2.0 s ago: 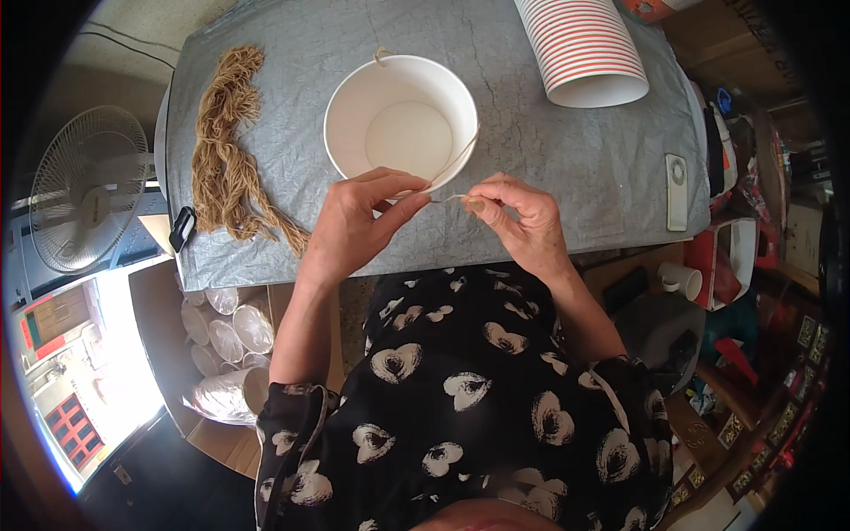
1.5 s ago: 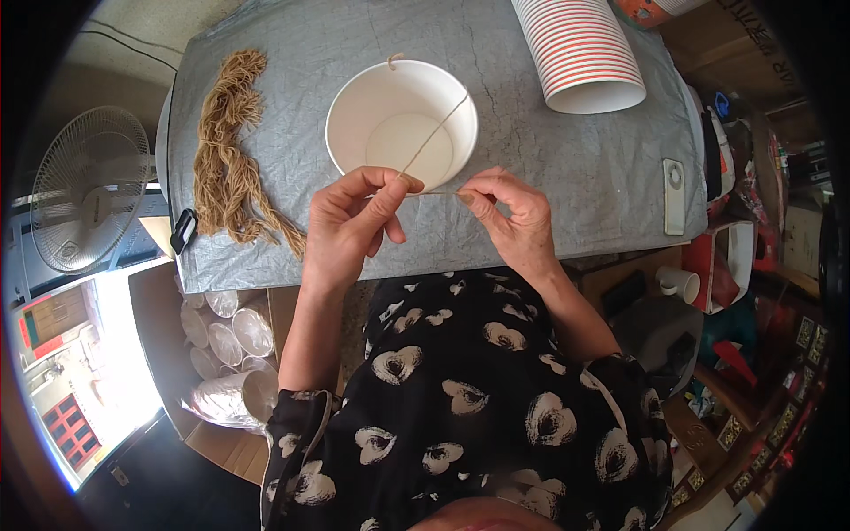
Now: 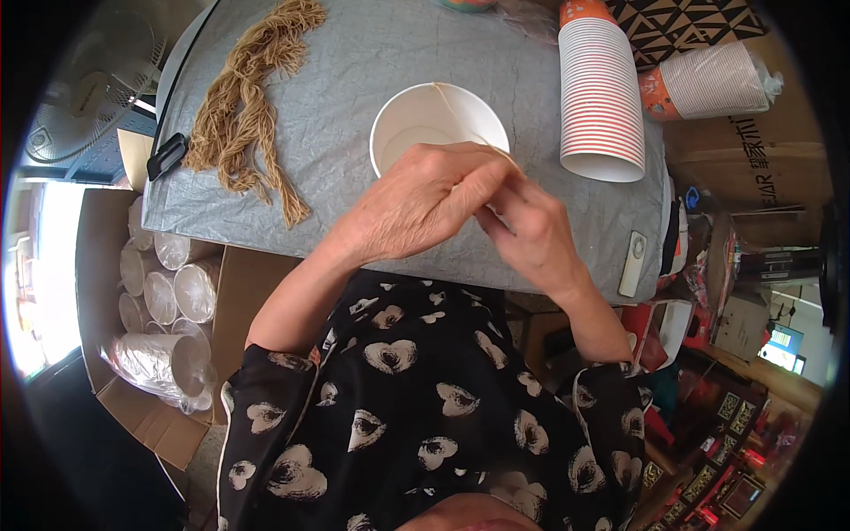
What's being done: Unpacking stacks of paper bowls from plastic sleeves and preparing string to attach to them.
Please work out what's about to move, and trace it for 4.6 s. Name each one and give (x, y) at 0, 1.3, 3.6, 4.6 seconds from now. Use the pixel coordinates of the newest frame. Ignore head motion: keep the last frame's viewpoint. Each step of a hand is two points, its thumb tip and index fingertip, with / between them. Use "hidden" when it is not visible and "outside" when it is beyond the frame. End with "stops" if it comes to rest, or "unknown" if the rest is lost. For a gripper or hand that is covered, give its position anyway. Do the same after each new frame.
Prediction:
orange paper bowl with white inside: (438, 133) (456, 152) (449, 128) (451, 131)
piece of jute string: (460, 122) (474, 142) (480, 124) (475, 128)
left hand: (499, 171)/(510, 170) (447, 228)/(457, 210) (455, 186)/(456, 185) (454, 192)/(455, 183)
right hand: (484, 205)/(485, 195) (475, 202)/(483, 201) (488, 170)/(476, 175) (472, 170)/(466, 184)

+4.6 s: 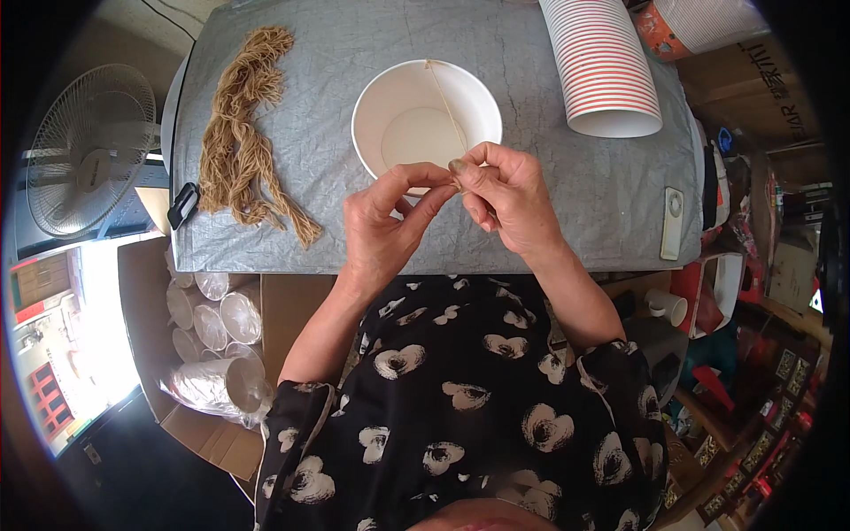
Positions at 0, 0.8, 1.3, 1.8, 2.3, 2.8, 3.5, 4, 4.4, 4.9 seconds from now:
piece of jute string: (452, 117) (475, 122) (470, 125) (463, 127) (464, 128) (462, 131) (459, 138) (464, 139) stops
left hand: (445, 189)/(443, 180) (437, 184)/(432, 172) (442, 189)/(441, 178) (444, 190)/(442, 185) (449, 193)/(450, 184) (453, 196)/(452, 185) (453, 203)/(448, 197) (454, 195)/(446, 195) (456, 197)/(446, 196) (455, 198)/(446, 183)
right hand: (457, 163)/(457, 178) (461, 199)/(461, 181) (458, 192)/(460, 179) (458, 193)/(461, 185) (463, 186)/(460, 180) (466, 177)/(459, 180) (464, 196)/(466, 198) (474, 187)/(472, 189) (469, 188)/(466, 187) (471, 195)/(470, 192)

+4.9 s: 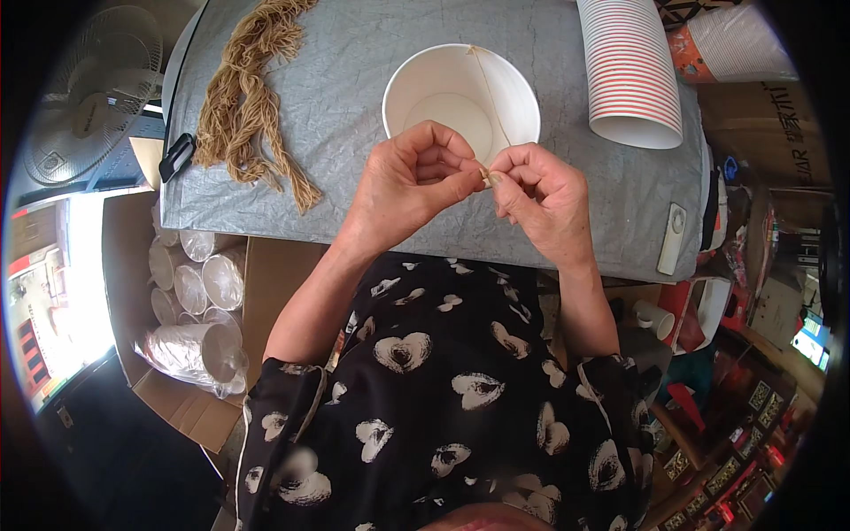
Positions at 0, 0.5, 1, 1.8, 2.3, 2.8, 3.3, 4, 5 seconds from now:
orange paper bowl with white inside: (461, 106) (462, 107) (461, 108) (462, 107) (462, 107) (463, 107) (471, 110) (463, 89) outside
piece of jute string: (498, 117) (493, 118) (499, 117) (495, 115) (496, 115) (502, 111) (531, 114) (499, 118) hidden
left hand: (476, 178)/(469, 160) (479, 176)/(466, 163) (477, 171)/(478, 163) (480, 179)/(478, 159) (479, 181)/(480, 152) (485, 182)/(485, 157) (479, 184)/(480, 174) (471, 157)/(469, 148) (365, 31)/(370, 31)
right hand: (493, 177)/(491, 173) (490, 179)/(490, 170) (505, 163)/(499, 163) (497, 165)/(491, 168) (503, 161)/(497, 170) (508, 158)/(503, 162) (526, 176)/(527, 174) (526, 104)/(534, 86) (566, 198)/(565, 190)

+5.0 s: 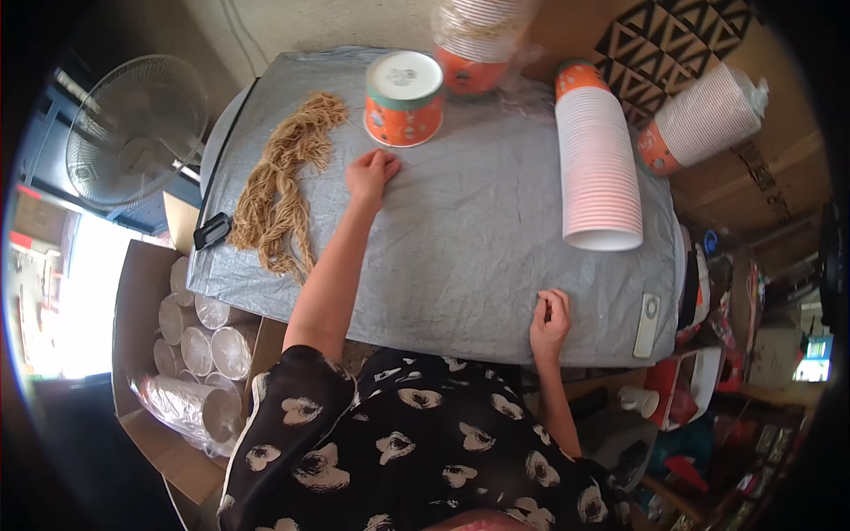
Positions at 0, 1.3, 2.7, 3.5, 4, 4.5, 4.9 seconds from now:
left hand: (380, 150)/(385, 150) (436, 257)/(434, 226) unknown
right hand: (544, 300)/(543, 293) (532, 294)/(544, 264) (521, 291)/(528, 283) (523, 293)/(526, 283) (523, 297)/(526, 285) (522, 294)/(523, 282) (516, 293)/(523, 283)

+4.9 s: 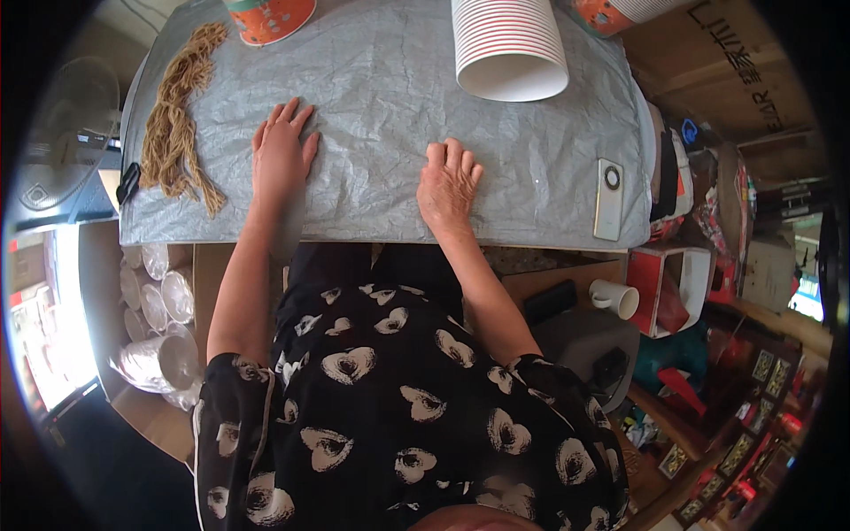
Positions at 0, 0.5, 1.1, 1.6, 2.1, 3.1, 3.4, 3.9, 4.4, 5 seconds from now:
orange paper bowl with white inside: hidden hidden hidden hidden hidden (505, 73) (503, 74) (502, 80) (436, 145) (321, 91)
right hand: (427, 168)/(431, 154) (433, 172)/(432, 157) (435, 176)/(435, 163) (442, 172)/(441, 159) (439, 169)/(440, 157) (548, 77)/(567, 69) (547, 68)/(555, 59) (546, 73)/(552, 63) (514, 117)/(532, 137) (372, 181)/(378, 198)

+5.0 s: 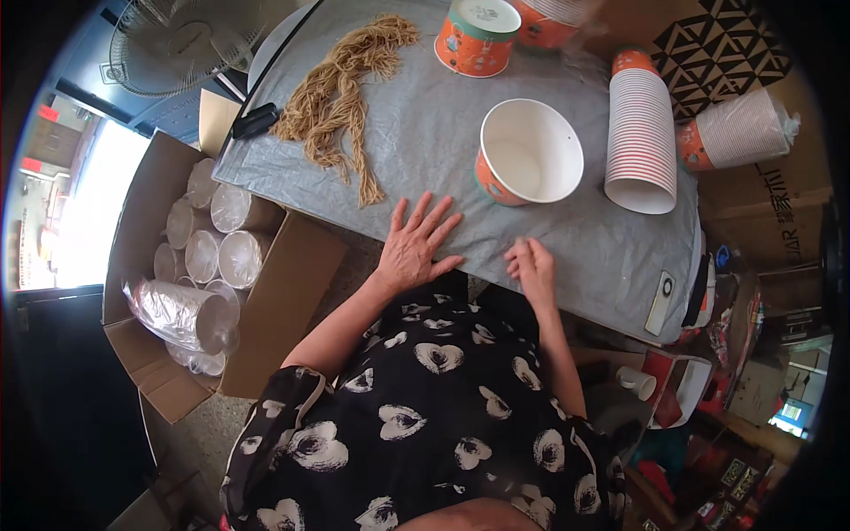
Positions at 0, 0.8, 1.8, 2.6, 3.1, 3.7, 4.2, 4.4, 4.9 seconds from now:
piece of jute string: hidden hidden (425, 206) (525, 262) (572, 263) (564, 254) (513, 261) (506, 266) (498, 269)
left hand: (460, 259)/(457, 214) (351, 143)/(347, 138) (432, 218)/(444, 221) (466, 255)/(462, 257) (489, 259)/(483, 257) (511, 247)/(512, 241) (494, 251)/(496, 252) (497, 253)/(494, 266) (490, 259)/(486, 267)
right hand: (521, 238)/(515, 252) (506, 247)/(513, 256) (475, 235)/(465, 230) (557, 251)/(542, 248) (607, 258)/(598, 248) (519, 248)/(513, 239) (515, 263)/(512, 263) (510, 268)/(509, 269) (502, 273)/(504, 270)

